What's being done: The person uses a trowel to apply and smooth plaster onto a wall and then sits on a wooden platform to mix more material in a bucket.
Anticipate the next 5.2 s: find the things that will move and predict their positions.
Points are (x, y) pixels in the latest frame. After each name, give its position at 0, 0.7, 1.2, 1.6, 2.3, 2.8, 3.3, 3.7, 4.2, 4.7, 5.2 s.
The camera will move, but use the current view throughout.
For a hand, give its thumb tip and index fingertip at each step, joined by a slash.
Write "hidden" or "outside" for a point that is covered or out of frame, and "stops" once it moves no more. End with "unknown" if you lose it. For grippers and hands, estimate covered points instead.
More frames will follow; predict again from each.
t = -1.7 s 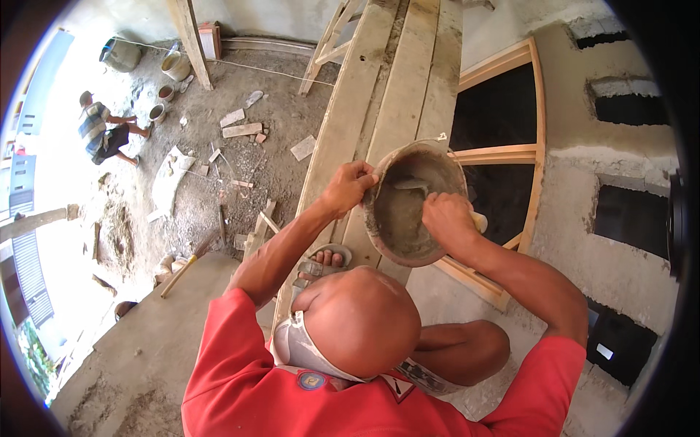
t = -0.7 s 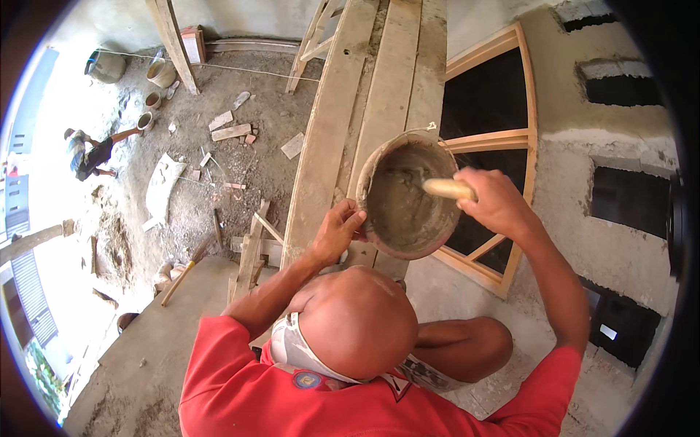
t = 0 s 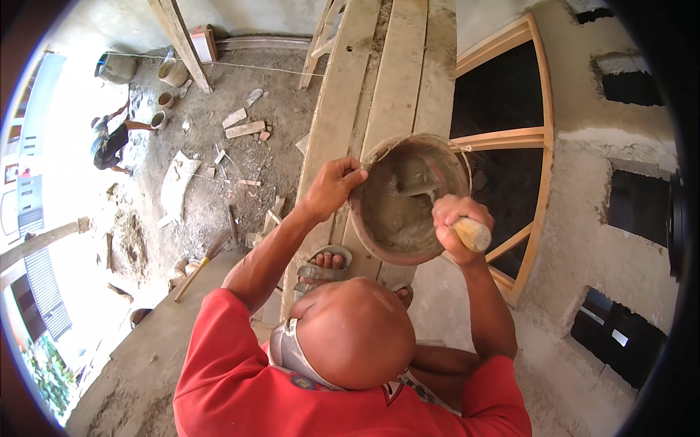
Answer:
wooden-handled trowel: (440, 203) (476, 200) (420, 194) (475, 215) (447, 186) (393, 205) (420, 224) (444, 210) (435, 198) (427, 194) (408, 200)
left hand: (362, 170)/(361, 174) (372, 211)/(347, 172) (367, 211)/(346, 170) (374, 218)/(376, 177) (362, 218)/(349, 176) (363, 218)/(345, 174) (368, 223)/(353, 218) (371, 215)/(356, 220) (362, 179)/(351, 188) (371, 154)/(363, 165) (373, 153)/(365, 165)
right hand: (441, 226)/(454, 224) (499, 207)/(509, 204) (414, 215)/(426, 210) (494, 215)/(505, 213) (468, 179)/(475, 183) (391, 238)/(400, 227) (420, 252)/(428, 245) (444, 213)/(455, 207) (441, 201)/(454, 197) (434, 207)/(449, 199) (410, 216)/(420, 208)

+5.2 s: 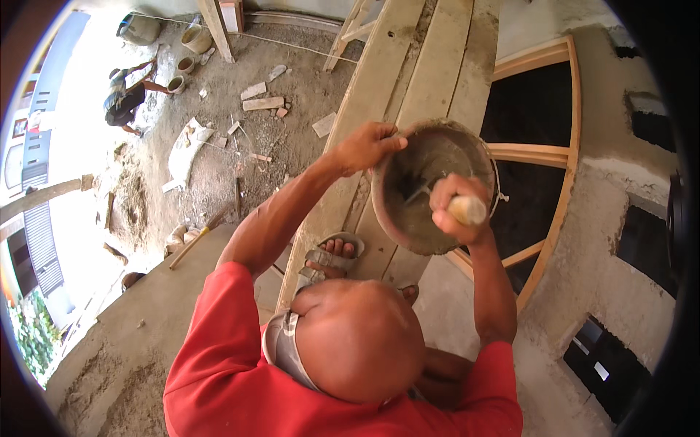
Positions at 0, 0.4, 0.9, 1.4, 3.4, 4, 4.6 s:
wooden-handled trowel: (442, 198) (468, 204) (462, 197) (482, 189) (454, 196) (467, 214) (463, 171)
left hand: (407, 143)/(396, 154) (405, 144)/(392, 155) (407, 144)/(396, 148) (409, 143)/(399, 151) (398, 164)/(396, 162) (388, 190)/(385, 179) (389, 200)/(387, 197)
right hand: (442, 214)/(453, 208) (464, 210)/(475, 208) (473, 194)/(477, 196) (494, 171)/(497, 178) (456, 209)/(466, 204) (464, 214)/(474, 211) (475, 158)/(483, 158)

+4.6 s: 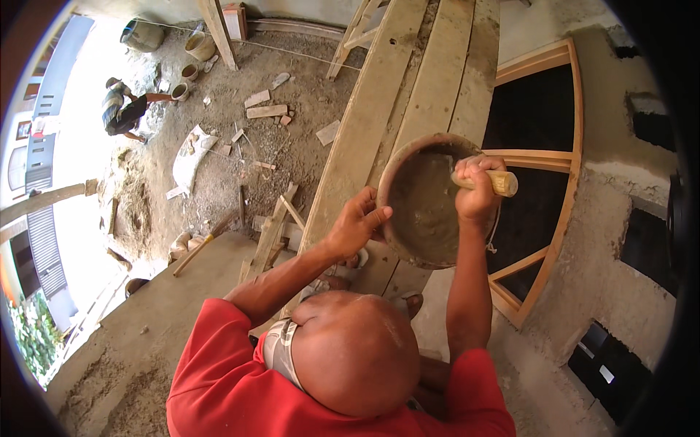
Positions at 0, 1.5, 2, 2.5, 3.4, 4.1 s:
wooden-handled trowel: (462, 178) (465, 175) (432, 185) (450, 212) (457, 214) (458, 212)
left hand: (388, 209)/(386, 206) (392, 186)/(388, 185) (393, 168)/(388, 172) (391, 172)/(385, 175) (391, 170)/(384, 174) (380, 216)/(384, 210)
right hand: (473, 165)/(481, 165) (489, 166)/(500, 164) (434, 210)/(444, 199) (448, 233)/(461, 228) (462, 215)/(471, 215) (473, 207)/(480, 205)

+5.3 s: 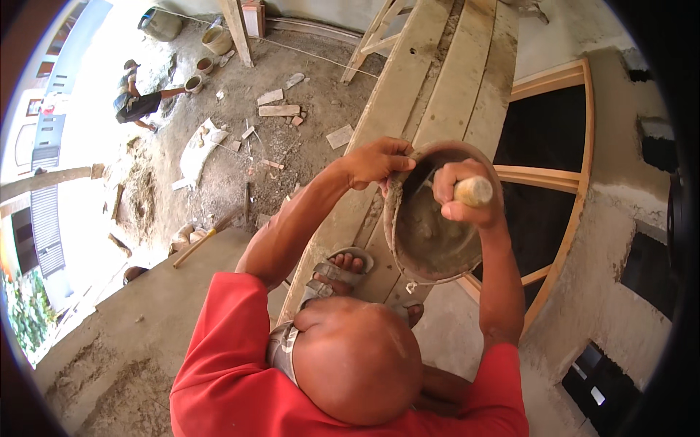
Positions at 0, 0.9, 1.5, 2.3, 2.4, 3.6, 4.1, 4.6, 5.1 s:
wooden-handled trowel: (451, 192) (467, 238) (474, 211) (537, 226) (533, 200) (500, 199) (458, 193) (423, 224) (495, 236)
left hand: (414, 163)/(411, 169) (415, 166)/(410, 172) (395, 203)/(396, 197) (407, 196)/(412, 153) (397, 193)/(384, 150) (400, 215)/(399, 179) (392, 205)/(395, 205) (407, 165)/(409, 169) (405, 164)/(407, 169)
right hand: (447, 212)/(457, 200) (483, 240)/(493, 236) (485, 213)/(495, 215) (573, 227)/(584, 221) (563, 191)/(571, 193) (521, 199)/(534, 197) (453, 198)/(463, 188) (422, 248)/(430, 231) (496, 251)/(508, 241)

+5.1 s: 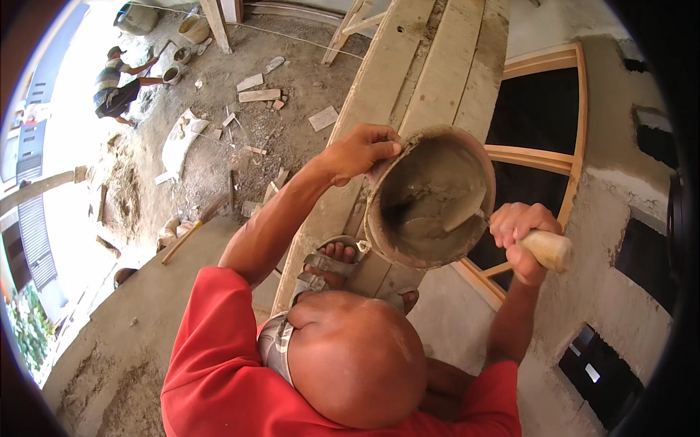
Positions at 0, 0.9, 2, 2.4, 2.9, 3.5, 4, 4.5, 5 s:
round mortar bucket: (430, 197) (432, 196) (432, 187) (436, 188) (436, 190) (434, 191) (421, 185) stops
wooden-handled trowel: (499, 227) (508, 195) (439, 183) (471, 199) (468, 177) (451, 155) (420, 143) (405, 185) (441, 225)
left hand: (399, 148)/(401, 154) (379, 193)/(375, 194) (419, 130)/(414, 129) (417, 123)/(412, 127) (360, 152)/(360, 146) (381, 196)/(384, 185) (384, 138)/(384, 151) stops
right hand: (500, 242)/(512, 232) (524, 193)/(537, 195) (442, 213)/(451, 197) (486, 205)/(495, 205) (480, 178)/(494, 181) (464, 145)/(468, 142) (416, 164)/(418, 155) (401, 218)/(407, 197) (450, 257)/(461, 242)

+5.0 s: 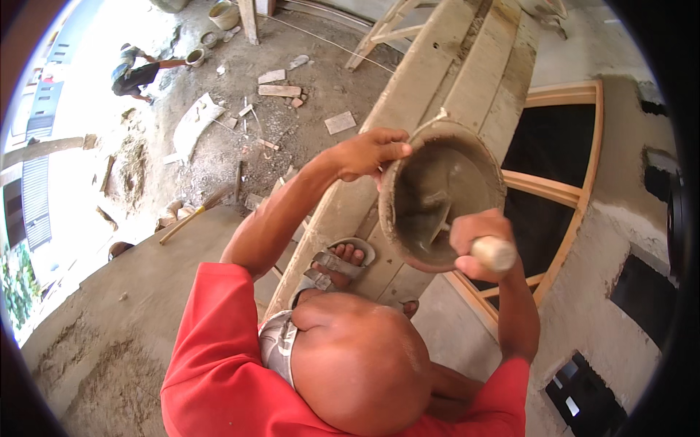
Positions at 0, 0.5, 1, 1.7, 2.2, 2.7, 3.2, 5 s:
wooden-handled trowel: (457, 234) (489, 205) (505, 204) (475, 184) (488, 234) (488, 190) (479, 198) (450, 227)
left hand: (410, 146)/(410, 157) (405, 146)/(408, 155) (406, 144)/(409, 151) (410, 148)/(408, 151) (406, 149)/(406, 161) (405, 146)/(400, 159) (406, 145)/(406, 156) (393, 154)/(392, 164)
right hand: (463, 265)/(474, 252) (490, 208)/(502, 209) (526, 202)/(539, 204) (489, 155)/(489, 168) (499, 238)/(511, 234) (495, 187)/(505, 191) (502, 207)/(509, 190) (450, 253)/(449, 256)

